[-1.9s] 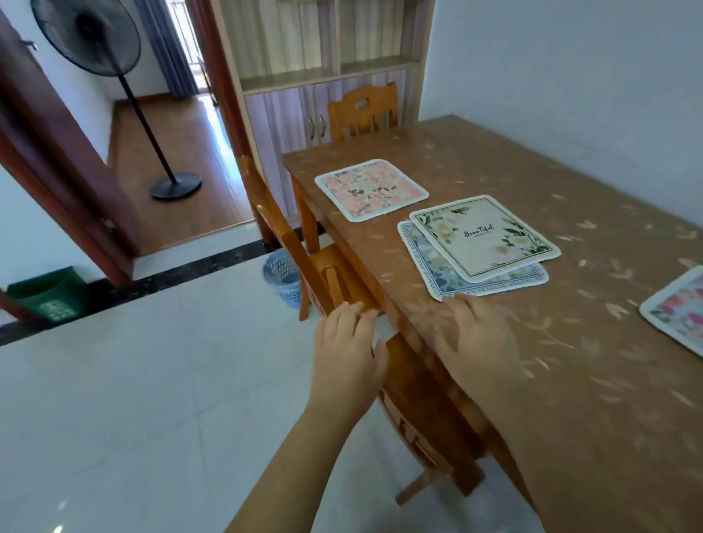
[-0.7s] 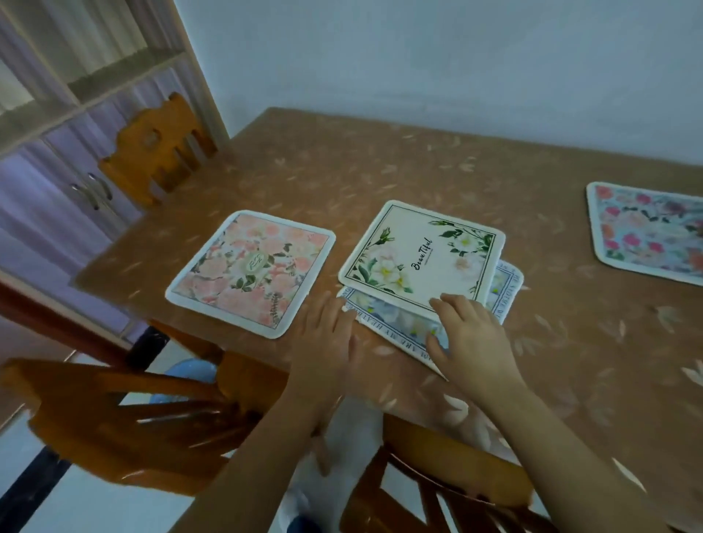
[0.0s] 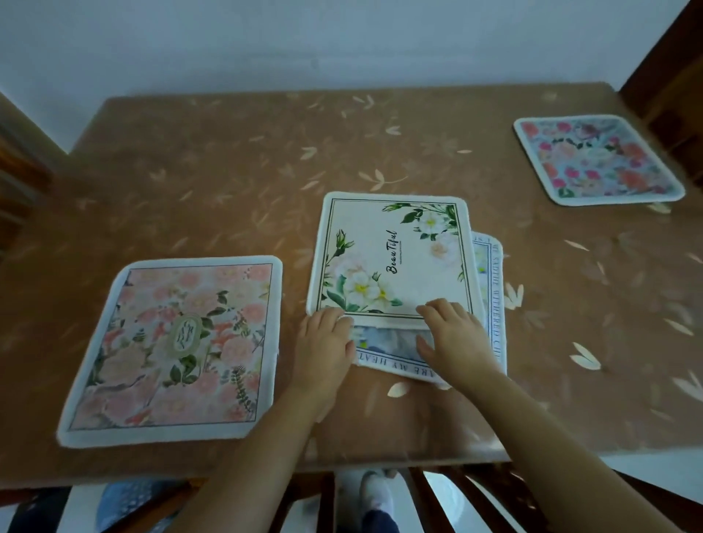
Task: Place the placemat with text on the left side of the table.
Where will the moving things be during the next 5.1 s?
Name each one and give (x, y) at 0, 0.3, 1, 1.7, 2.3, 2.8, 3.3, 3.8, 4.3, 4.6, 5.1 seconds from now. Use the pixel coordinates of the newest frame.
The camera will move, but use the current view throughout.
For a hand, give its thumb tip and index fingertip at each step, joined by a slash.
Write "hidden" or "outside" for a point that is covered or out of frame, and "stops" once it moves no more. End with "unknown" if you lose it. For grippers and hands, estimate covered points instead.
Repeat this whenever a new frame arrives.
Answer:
white floral placemat with 'Beautiful' text: (394, 256) (394, 255) (389, 251) (273, 243) (195, 241) stops
blue floral placemat with lettered border: (404, 341) (404, 341) (404, 341) (404, 341) (404, 341) (404, 341) (404, 341) (414, 292) (414, 293) (417, 295) (479, 299)
left hand: (347, 340)/(348, 320) (347, 328)/(347, 313) (337, 309)/(339, 308) (206, 292)/(208, 291) (133, 314)/(135, 307) (253, 338)/(260, 324) (384, 363)/(379, 351) (380, 374)/(380, 368) (383, 364)/(381, 365) (404, 371)/(399, 370) (516, 382)/(512, 382)
right hand: (417, 335)/(419, 307) (415, 331)/(417, 308) (399, 330)/(400, 315) (281, 302)/(283, 301) (197, 306)/(204, 298) (312, 337)/(319, 326) (439, 376)/(443, 357) (441, 379)/(440, 363) (448, 377)/(445, 374) (465, 380)/(461, 374) (577, 376)/(569, 368)

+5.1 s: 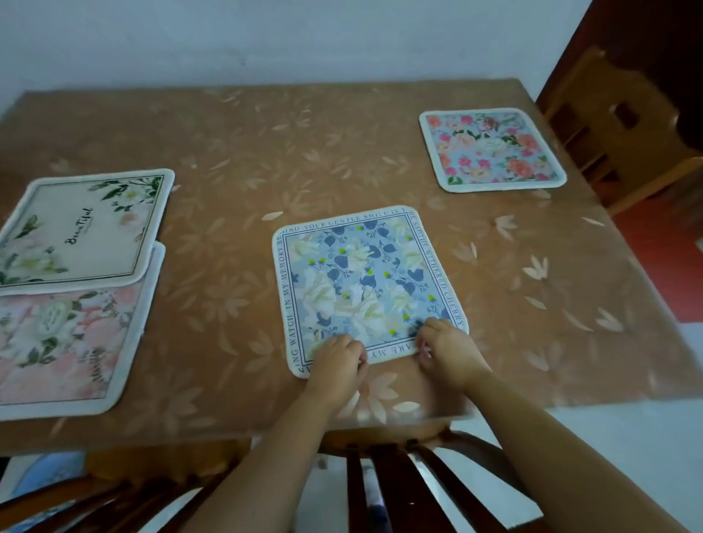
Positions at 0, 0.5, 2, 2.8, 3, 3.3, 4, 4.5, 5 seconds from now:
blue floral placemat with lettered border: (360, 281) (381, 279) (416, 295) (414, 300) (408, 302) (374, 305) (373, 298) (381, 298) (380, 296)
left hand: (367, 356)/(365, 356) (379, 364)/(375, 356) (351, 355)/(354, 351) (355, 372)/(360, 369) (364, 377)/(368, 376) (371, 387)/(373, 384) (349, 389)/(348, 386) (354, 387)/(355, 385) (351, 389)/(350, 382)
right hand: (423, 348)/(420, 342) (426, 358)/(423, 346) (371, 374)/(380, 363) (411, 388)/(408, 388) (418, 392)/(417, 393) (428, 385)/(429, 383) (445, 385)/(446, 376) (451, 379)/(451, 372) (454, 380)/(458, 368)

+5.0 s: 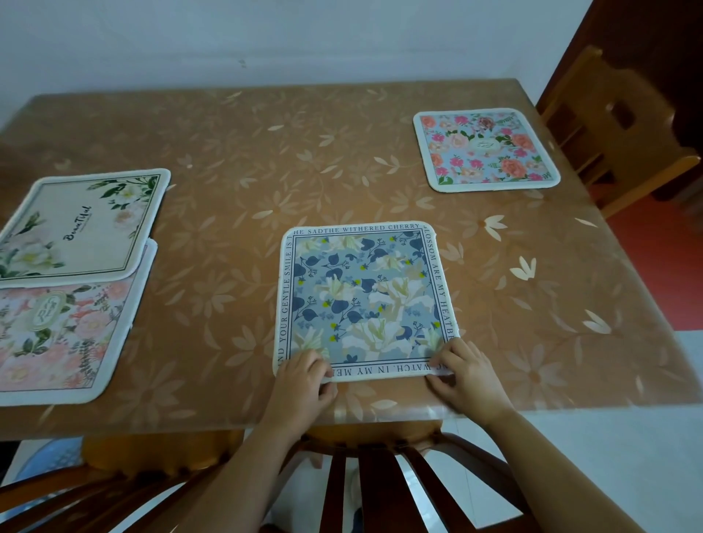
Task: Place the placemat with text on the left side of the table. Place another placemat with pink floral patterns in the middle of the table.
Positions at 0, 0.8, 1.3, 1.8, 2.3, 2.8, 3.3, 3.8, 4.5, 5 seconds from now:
left hand: (329, 385)/(327, 378) (321, 388)/(321, 381) (322, 387)/(322, 384) (327, 385)/(323, 379) (324, 379)/(312, 368) (216, 407)/(212, 388) outside outside outside outside
right hand: (432, 379)/(436, 367) (428, 380)/(434, 371) (428, 381)/(435, 372) (426, 381)/(433, 371) (425, 372)/(430, 361) (307, 406)/(310, 387) (113, 475)/(113, 450) outside (48, 401)/(66, 385) (63, 408)/(56, 400)

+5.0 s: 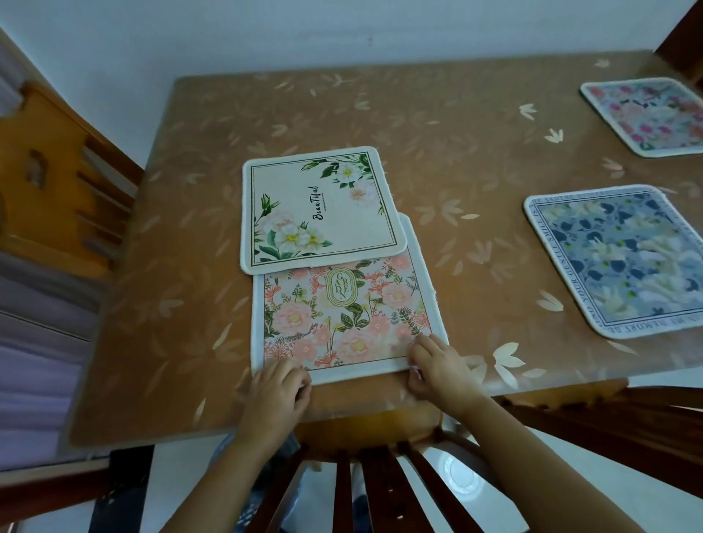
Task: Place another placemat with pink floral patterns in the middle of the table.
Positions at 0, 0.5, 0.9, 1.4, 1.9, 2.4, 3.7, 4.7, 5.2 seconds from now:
pink rose placemat: (342, 291) (363, 286) stops
left hand: (304, 396)/(305, 391) (326, 387)/(327, 384) (326, 389)/(329, 383) (311, 385)/(309, 369) (143, 473)/(128, 438) outside (45, 136)/(58, 106) (240, 203)/(254, 193) (256, 197)/(256, 193)
right hand: (420, 377)/(420, 368) (438, 364)/(439, 356) (438, 370)/(438, 363) (414, 381)/(418, 368) (202, 447)/(209, 402) outside (78, 161)/(105, 136) (251, 235)/(268, 229) (257, 236)/(259, 232)

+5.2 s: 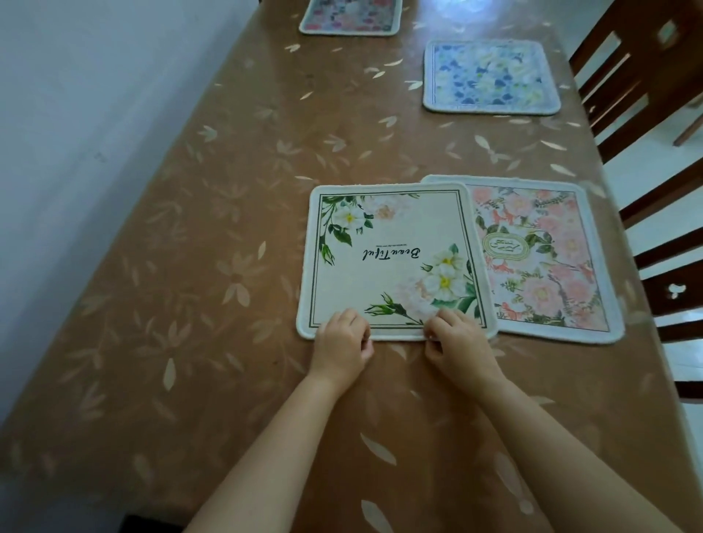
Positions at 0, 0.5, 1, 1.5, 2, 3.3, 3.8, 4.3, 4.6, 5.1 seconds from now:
white floral placemat with 'Beautiful' text: (393, 256) (380, 289) (358, 311) (358, 309) (359, 309) (318, 312) (301, 315) (288, 316) (289, 316) (281, 314)
left hand: (365, 340)/(362, 337) (323, 374)/(326, 365) (321, 414)/(321, 393) (419, 410)/(400, 394) (412, 419)/(407, 415) (349, 410)/(347, 405) (293, 432)/(293, 427) (357, 416)/(342, 408) (344, 417)/(338, 410) (305, 427)/(303, 431)
right hand: (436, 344)/(435, 339) (395, 385)/(393, 382) (351, 418)/(351, 411) (448, 386)/(435, 374) (441, 384)/(439, 379) (388, 398)/(386, 387) (405, 377)/(394, 371) (382, 376)/(367, 361) (380, 359)/(374, 353) (366, 367)/(360, 357)

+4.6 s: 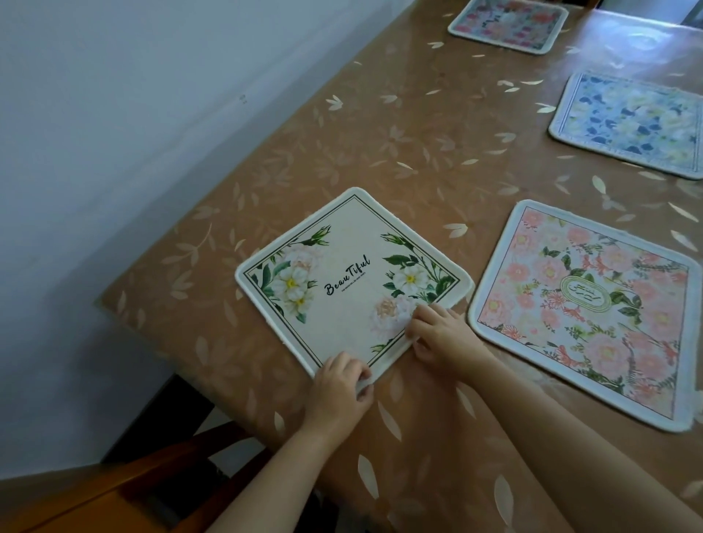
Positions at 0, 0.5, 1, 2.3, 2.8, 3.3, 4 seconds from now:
white floral placemat with 'Beautiful' text: (351, 279) (344, 274) (308, 272) (316, 310) stops
left hand: (370, 380)/(367, 372) (334, 374)/(333, 375) (245, 351)/(241, 353) (219, 365)/(217, 361) stops
right hand: (420, 346)/(416, 338) (405, 347)/(402, 337) (350, 355)/(348, 350) (335, 427)/(339, 421) (339, 440)/(337, 435) (336, 442)/(335, 437) (339, 442)/(337, 441)

